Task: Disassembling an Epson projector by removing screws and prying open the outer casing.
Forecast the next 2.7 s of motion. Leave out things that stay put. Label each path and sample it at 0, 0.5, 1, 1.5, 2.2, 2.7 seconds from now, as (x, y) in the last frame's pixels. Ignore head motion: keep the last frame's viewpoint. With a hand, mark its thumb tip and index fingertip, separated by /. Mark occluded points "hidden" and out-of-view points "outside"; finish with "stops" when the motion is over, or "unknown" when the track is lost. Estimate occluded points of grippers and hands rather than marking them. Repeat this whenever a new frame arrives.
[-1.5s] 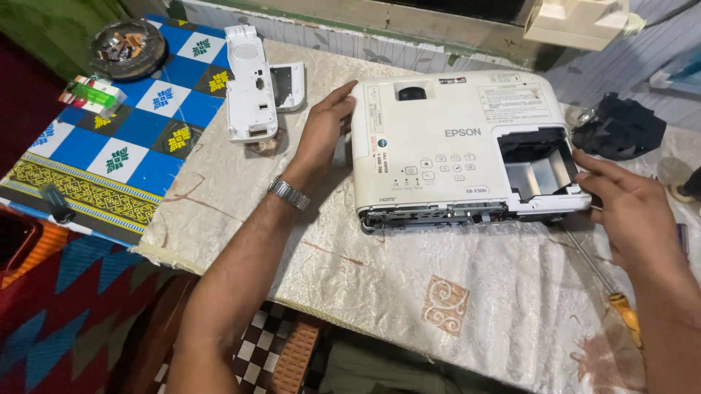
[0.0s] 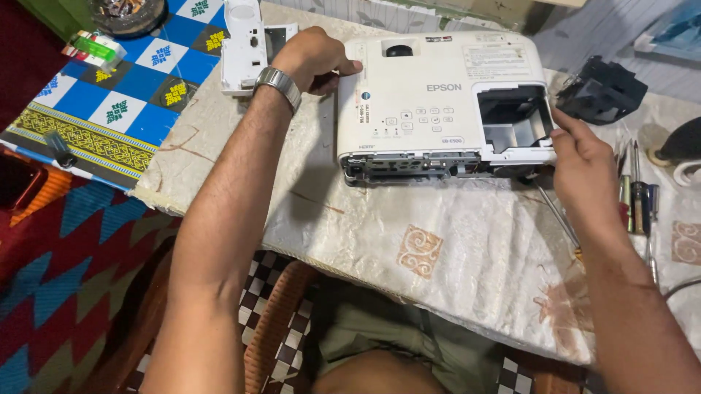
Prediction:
narrow white plastic filter cover: (347, 79) (345, 76) (252, 31) (236, 38) stops
left hand: (360, 66)/(337, 63) (360, 68)/(335, 68) outside/(238, 1) (229, 49)/(240, 38) (213, 32)/(230, 22) (335, 16)/(361, 38)
right hand: (559, 131)/(549, 108) (561, 131)/(550, 110) (560, 133)/(552, 112) (556, 126)/(548, 108) (556, 128)/(550, 106) (551, 121)/(568, 131)

